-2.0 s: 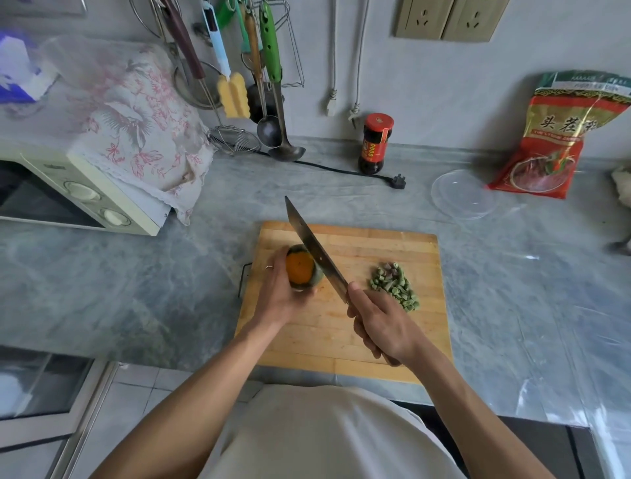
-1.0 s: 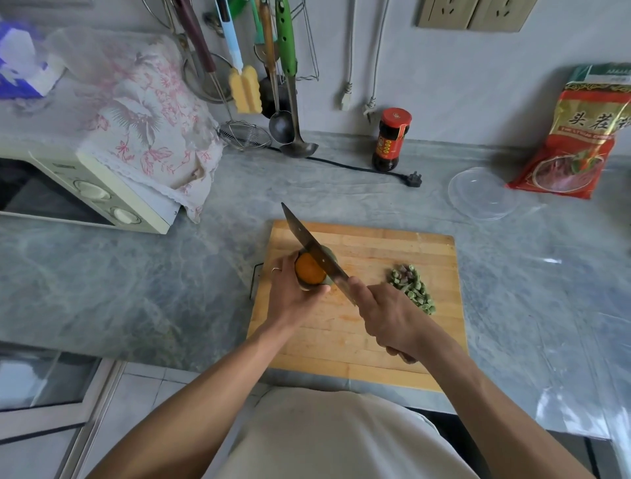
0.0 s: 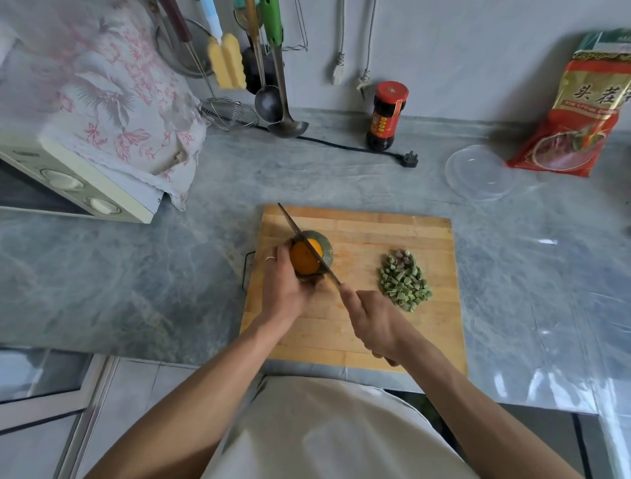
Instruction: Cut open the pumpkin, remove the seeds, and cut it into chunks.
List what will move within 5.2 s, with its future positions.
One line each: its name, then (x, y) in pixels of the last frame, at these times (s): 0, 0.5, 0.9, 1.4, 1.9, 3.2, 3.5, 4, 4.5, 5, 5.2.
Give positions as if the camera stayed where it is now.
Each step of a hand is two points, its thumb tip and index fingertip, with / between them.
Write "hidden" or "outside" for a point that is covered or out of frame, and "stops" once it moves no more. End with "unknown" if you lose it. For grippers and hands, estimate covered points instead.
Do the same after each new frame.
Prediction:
cleaver with wooden handle: (321, 263) (319, 259) (314, 255) (315, 260) (329, 232) (364, 240) (364, 246) (361, 245) (378, 241) (393, 247) (392, 248)
small green pumpkin, larger portion: (310, 255) (313, 264) (310, 264) (300, 269) (276, 270) (303, 266) stops
green-skinned pumpkin piece: hidden hidden hidden hidden (318, 246) (318, 246) (318, 246) (318, 246) (321, 247) (333, 245) (334, 249)
left hand: (325, 278)/(295, 243) (324, 277)/(297, 243) (323, 274)/(294, 244) (322, 280)/(294, 243) (297, 278)/(279, 235) (301, 241)/(302, 241) (303, 237)/(304, 238) (299, 241)/(299, 236) (302, 245)/(327, 227) (335, 237)/(329, 228) (323, 265)/(333, 226)
right hand: (342, 283)/(359, 321) (331, 269)/(345, 311) (327, 272)/(341, 309) (333, 279)/(348, 315) (349, 247)/(353, 287) (386, 254)/(382, 297) (391, 258)/(385, 301) (393, 258)/(387, 303) (405, 254)/(395, 297) (416, 257)/(404, 298) (415, 259)/(403, 300)

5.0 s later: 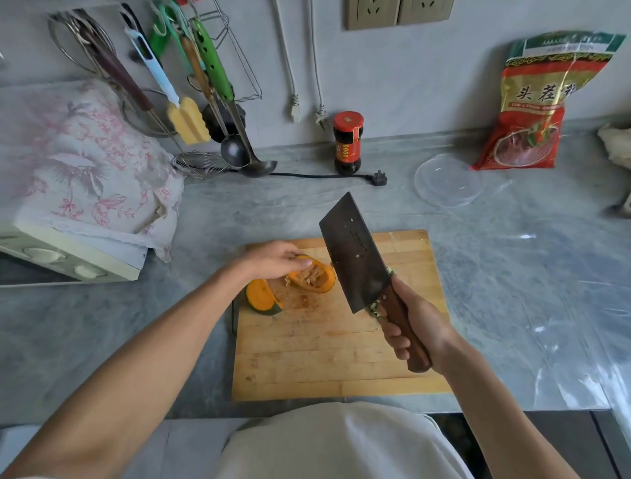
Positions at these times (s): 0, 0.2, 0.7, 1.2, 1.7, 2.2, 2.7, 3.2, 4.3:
cleaver with wooden handle: (365, 270) (364, 271) (362, 271) (357, 271) (341, 278) (324, 296) (319, 290) (305, 273) (301, 268)
small green pumpkin, larger portion: (263, 297) (263, 297) (263, 297) (263, 297) (263, 297) (263, 297) (263, 297) (263, 297) (231, 321)
green-skinned pumpkin piece: (313, 275) (315, 277) (307, 263) (307, 280) (311, 281) (313, 281) (314, 280) (307, 281) (295, 291)
left hand: (313, 266)/(308, 257) (307, 295)/(312, 255) (294, 275)/(303, 238) (306, 293)/(307, 278) (311, 297)/(304, 276) (306, 290)/(307, 278) (304, 290)/(309, 276) (313, 292)/(312, 286) (283, 309)/(257, 272)
right hand: (388, 275)/(383, 319) (388, 277)/(383, 321) (383, 277)/(381, 321) (376, 279)/(376, 320) (361, 287)/(366, 329) (342, 307)/(360, 354) (330, 298)/(347, 341) (320, 288)/(331, 323) (321, 280)/(328, 323)

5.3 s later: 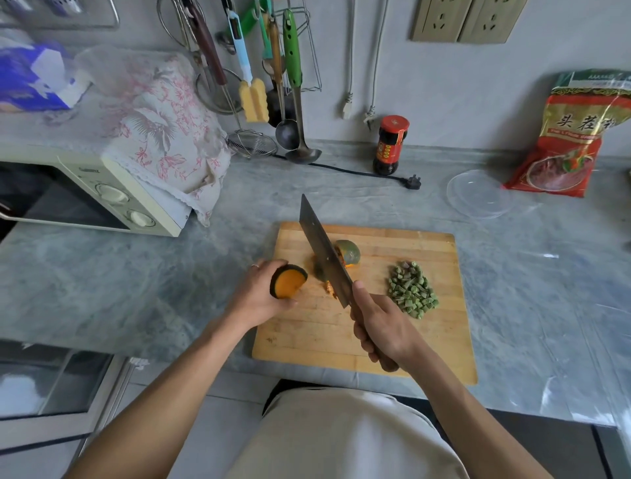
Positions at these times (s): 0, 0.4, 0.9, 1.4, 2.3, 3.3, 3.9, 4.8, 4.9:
cleaver with wooden handle: (335, 268) (320, 281) (290, 281) (286, 277) (292, 281) (313, 259) (365, 262) (377, 280) (378, 286)
green-skinned pumpkin piece: (321, 270) (321, 270) (321, 270) (321, 270) (321, 270) (321, 270) (328, 263) (334, 293) (334, 293)
left hand: (300, 302)/(285, 262) (281, 302)/(274, 275) (281, 287)/(284, 268) (283, 279)/(287, 269) (278, 285)/(289, 267) (278, 284)/(279, 266) (326, 269)/(321, 246) (342, 306)/(339, 276) (343, 308)/(335, 276)
right hand: (354, 279)/(356, 321) (337, 295)/(338, 338) (306, 295)/(307, 342) (295, 293)/(300, 326) (300, 298)/(299, 342) (328, 280)/(319, 319) (381, 285)/(375, 328) (396, 297)/(400, 339) (396, 302)/(401, 343)

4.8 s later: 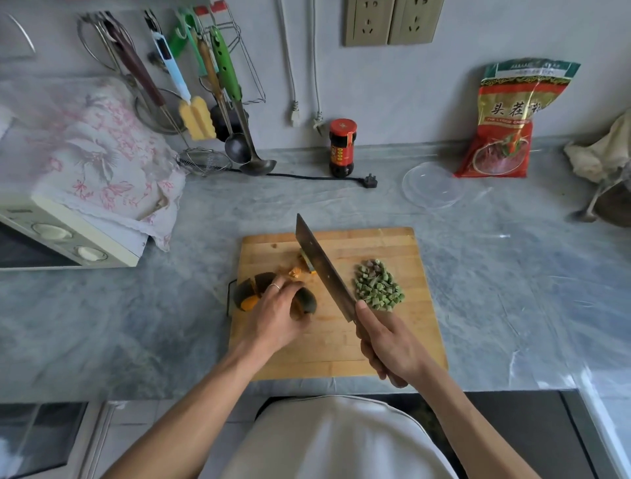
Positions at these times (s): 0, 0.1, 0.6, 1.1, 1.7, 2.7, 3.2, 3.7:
cleaver with wooden handle: (337, 284) (338, 290) (332, 302) (335, 306) (338, 310) (340, 318) (332, 312) (329, 307)
left hand: (311, 314)/(305, 284) (312, 316)/(300, 285) (306, 302)/(298, 289) (289, 295)/(286, 290) (303, 308)/(287, 280) (308, 321)/(307, 300) unknown
right hand: (357, 299)/(366, 340) (358, 304)/(367, 344) (352, 317)/(362, 355) (354, 318)/(363, 357) (358, 321)/(369, 362) (359, 328)/(364, 371) (352, 321)/(359, 362) (345, 315)/(350, 354)

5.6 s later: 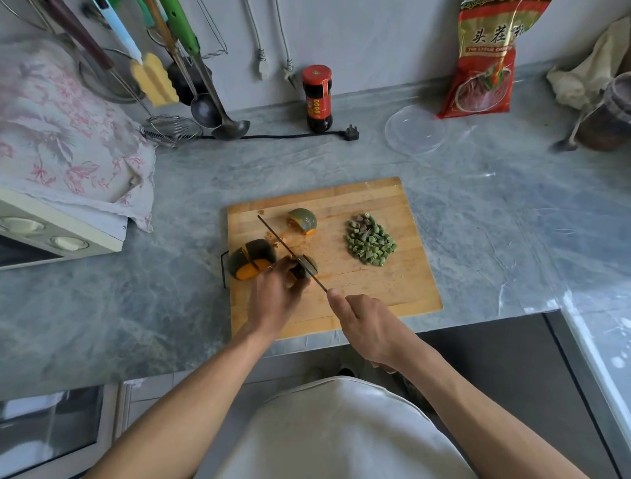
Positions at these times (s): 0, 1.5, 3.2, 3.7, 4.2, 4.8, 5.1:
cleaver with wooden handle: (311, 274) (301, 268) (303, 271) (300, 262) (309, 248) (334, 249) (336, 248)
right hand: (330, 287)/(344, 323) (316, 280)/(332, 317) (321, 286)/(335, 322) (315, 272)/(318, 303) (329, 263)/(340, 303) (355, 261)/(361, 302) (367, 252)/(377, 295)

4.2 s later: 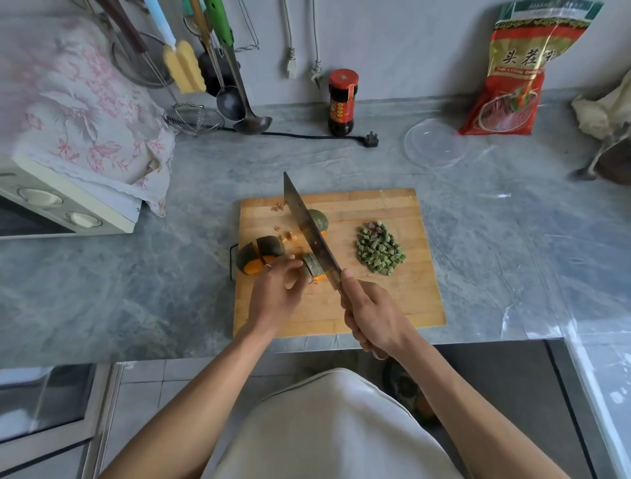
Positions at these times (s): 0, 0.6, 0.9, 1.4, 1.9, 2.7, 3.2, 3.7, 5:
cleaver with wooden handle: (322, 250) (346, 253) (349, 253) (349, 237) (347, 203) (356, 187) (350, 179) (348, 172) (337, 168)
rounded pumpkin quarter: (317, 221) (317, 221) (317, 221) (317, 221) (317, 221) (327, 198) (332, 201) stops
left hand: (308, 275)/(300, 262) (304, 273)/(328, 245) (275, 212)/(275, 201) (281, 212)/(284, 205) (305, 233)/(297, 210) (316, 196)/(315, 201) (309, 233)/(317, 222) (299, 235)/(296, 208) (282, 231)/(274, 212)
right hand: (341, 267)/(348, 308) (367, 268)/(368, 310) (380, 260)/(385, 305) (378, 244)/(383, 283) (365, 212)/(365, 252) (373, 197)/(372, 237) (366, 190)/(367, 228) (363, 185)/(365, 224) (354, 182)/(352, 221)

